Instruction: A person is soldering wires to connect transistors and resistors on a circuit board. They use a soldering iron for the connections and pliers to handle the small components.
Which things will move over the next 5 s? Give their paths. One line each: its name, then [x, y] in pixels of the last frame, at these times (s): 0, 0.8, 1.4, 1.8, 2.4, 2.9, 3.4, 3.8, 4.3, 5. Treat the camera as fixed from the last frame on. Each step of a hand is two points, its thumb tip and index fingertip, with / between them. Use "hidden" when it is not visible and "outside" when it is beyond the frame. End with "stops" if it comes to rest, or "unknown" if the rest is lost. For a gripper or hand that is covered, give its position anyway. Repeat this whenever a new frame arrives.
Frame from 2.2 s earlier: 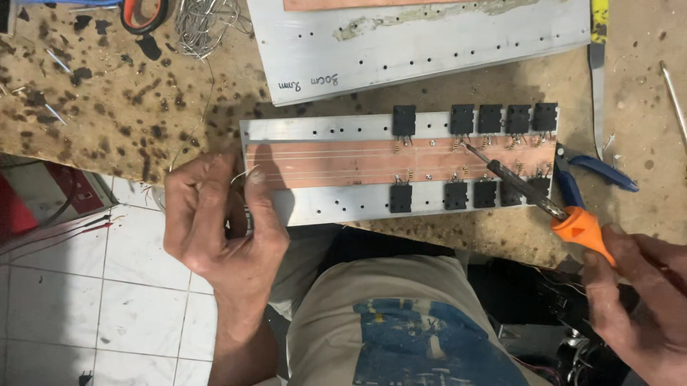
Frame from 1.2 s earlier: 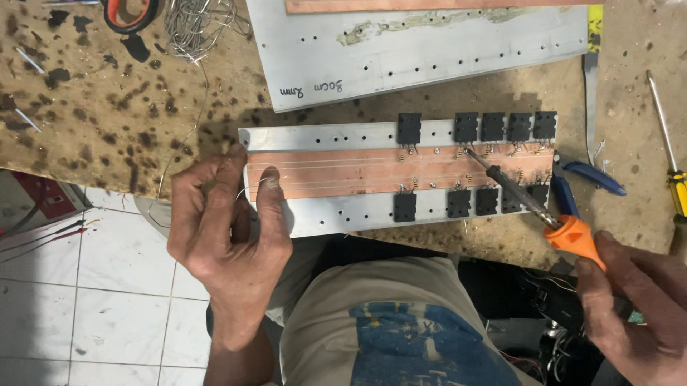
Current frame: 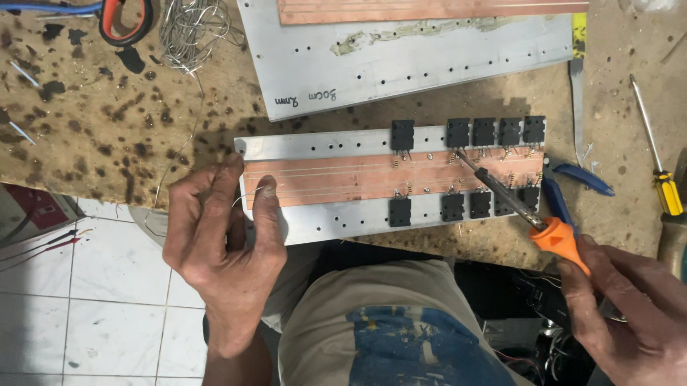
orange-handled soldering iron: [554, 236] [555, 236] [557, 235] [565, 239] [576, 262] [548, 264] [542, 253] [579, 251] [601, 238] [591, 236]
strand of solder wire: [235, 202] [235, 202] [235, 200] [236, 201] [329, 282] [385, 288] [429, 273] [434, 272] [433, 225] [404, 215]
left hand: [257, 177]/[238, 162] [257, 179]/[239, 162] [259, 177]/[240, 162] [260, 179]/[238, 161] [414, 310]/[421, 278] [496, 287]/[499, 281] [527, 287]/[539, 259] [517, 268]/[523, 261] [516, 176]/[527, 170] [512, 175]/[518, 163]
right hand: [562, 275]/[578, 250] [568, 278]/[570, 265] [569, 272]/[572, 267] [577, 290]/[575, 263] [546, 290]/[543, 258] [504, 290]/[503, 272] [508, 282]/[509, 279] [552, 278]/[543, 263] [619, 265]/[621, 235] [603, 266]/[617, 235]

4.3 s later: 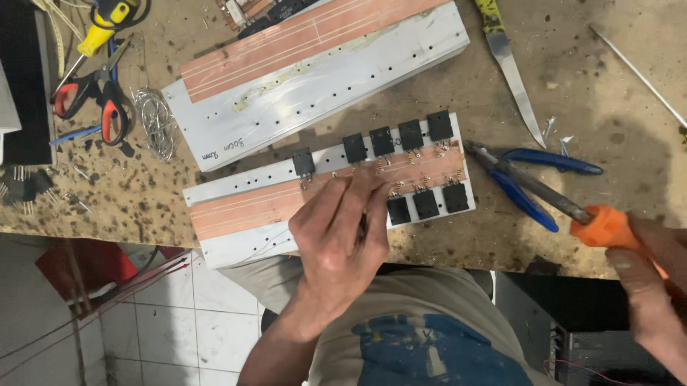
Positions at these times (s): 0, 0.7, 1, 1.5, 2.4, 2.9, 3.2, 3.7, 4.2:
orange-handled soldering iron: [601, 225] [553, 227] [550, 225] [550, 229] [540, 228] [541, 228] [559, 227] [545, 229] [525, 238]
strand of solder wire: [277, 239] [274, 232] [274, 231] [273, 229] [274, 229] [276, 227] [276, 228] [274, 228] [228, 246]
left hand: [381, 181]/[377, 176] [384, 180]/[377, 169] [383, 179]/[377, 170] [375, 176]/[375, 174] [376, 170]/[381, 177] [374, 170]/[384, 178] [378, 169]/[384, 178] [376, 171]/[384, 181] [331, 199]/[316, 194]
right hand: [623, 258]/[632, 219] [569, 262]/[585, 223] [564, 258]/[585, 222] [564, 265]/[585, 226] [558, 264]/[576, 230] [557, 263]/[575, 231] [567, 264]/[582, 238] [560, 264]/[580, 231] [533, 314]/[533, 262]

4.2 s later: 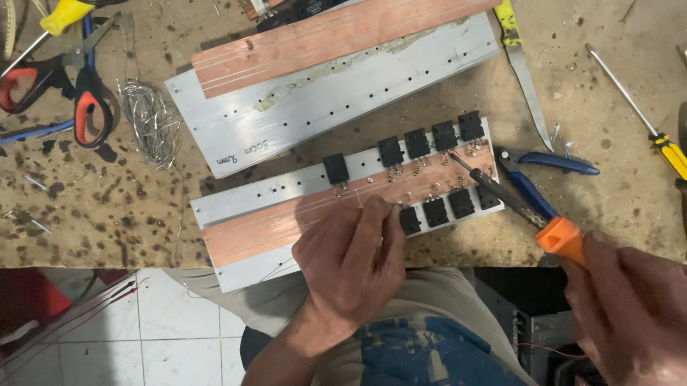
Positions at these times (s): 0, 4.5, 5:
orange-handled soldering iron: [558, 236] [618, 142] [618, 142]

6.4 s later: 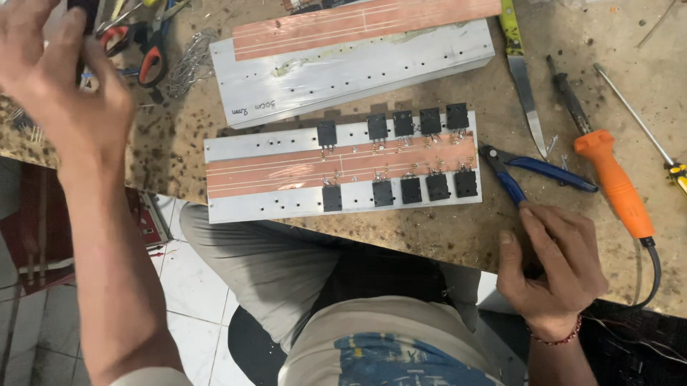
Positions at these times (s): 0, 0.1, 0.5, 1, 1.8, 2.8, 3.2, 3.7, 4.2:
copper circuit board on aluminium plate with transistors: [343, 165] [343, 165] [347, 166] [350, 163] [356, 160] [353, 162] [353, 163] [344, 166] [333, 159]
left hand: [84, 35]/[83, 11] [107, 67]/[100, 42] [283, 191]/[294, 164] [280, 182]/[277, 138] [282, 181]/[280, 146] [277, 186]/[272, 147] [279, 184]/[273, 146] [310, 191]/[302, 128] [305, 187]/[310, 136]
right hand: [513, 225]/[520, 215] [515, 224]/[520, 215] [472, 200]/[481, 179] [478, 197]/[479, 185] [480, 196]/[484, 183] [480, 197]/[481, 185] [478, 199]/[481, 185] [500, 158]/[498, 136] [479, 135]/[452, 101]

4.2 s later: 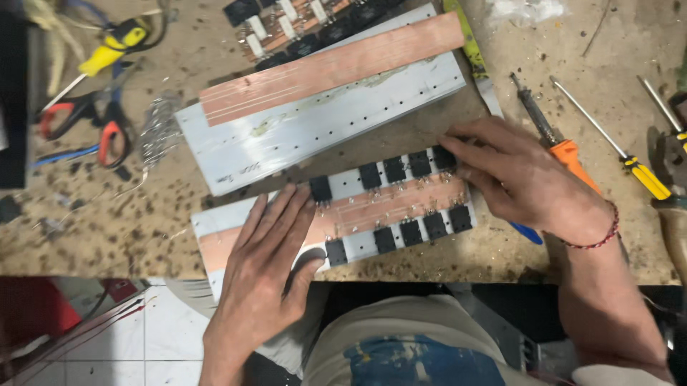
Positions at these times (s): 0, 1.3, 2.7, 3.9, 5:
copper circuit board on aluminium plate with transistors: [339, 217] [341, 211] [362, 258] [362, 258] [353, 208]
left hand: [322, 257]/[315, 203] [372, 207]/[370, 166] [354, 311]/[363, 301] [343, 309]/[345, 310] [321, 233]/[313, 215]
right hand: [471, 167]/[443, 141] [460, 159]/[444, 137] [484, 165]/[461, 146] [486, 253]/[490, 243] [468, 226]/[475, 226]

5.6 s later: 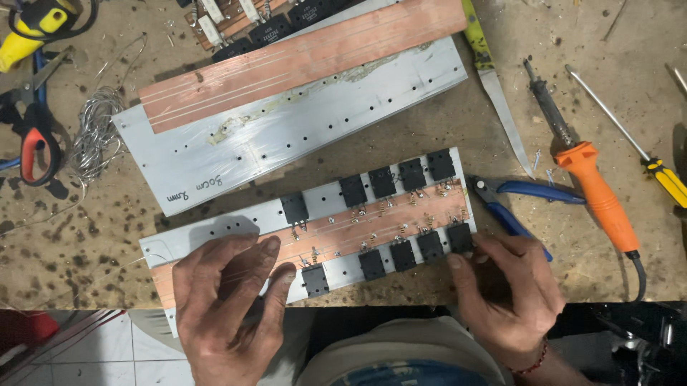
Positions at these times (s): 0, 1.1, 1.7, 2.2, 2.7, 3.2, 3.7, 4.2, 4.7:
copper circuit board on aluminium plate with transistors: [315, 238] [312, 242] [312, 245] [309, 250] [303, 252] [304, 254] [296, 267] [317, 250] [328, 241]
left hand: [288, 262]/[275, 244] [289, 267]/[274, 246] [287, 268]/[277, 251] [285, 272]/[272, 251] [285, 274]/[270, 253] [281, 274]/[266, 255] [277, 277]/[263, 257] [288, 274]/[274, 254] [291, 269]/[279, 247]
right hand: [456, 252]/[476, 241] [433, 260]/[446, 257] [428, 261]/[447, 256] [423, 274]/[431, 270] [397, 279]/[412, 270] [373, 282]/[382, 276] [306, 304]/[324, 293] [443, 274]/[448, 271] [459, 253]/[477, 237]

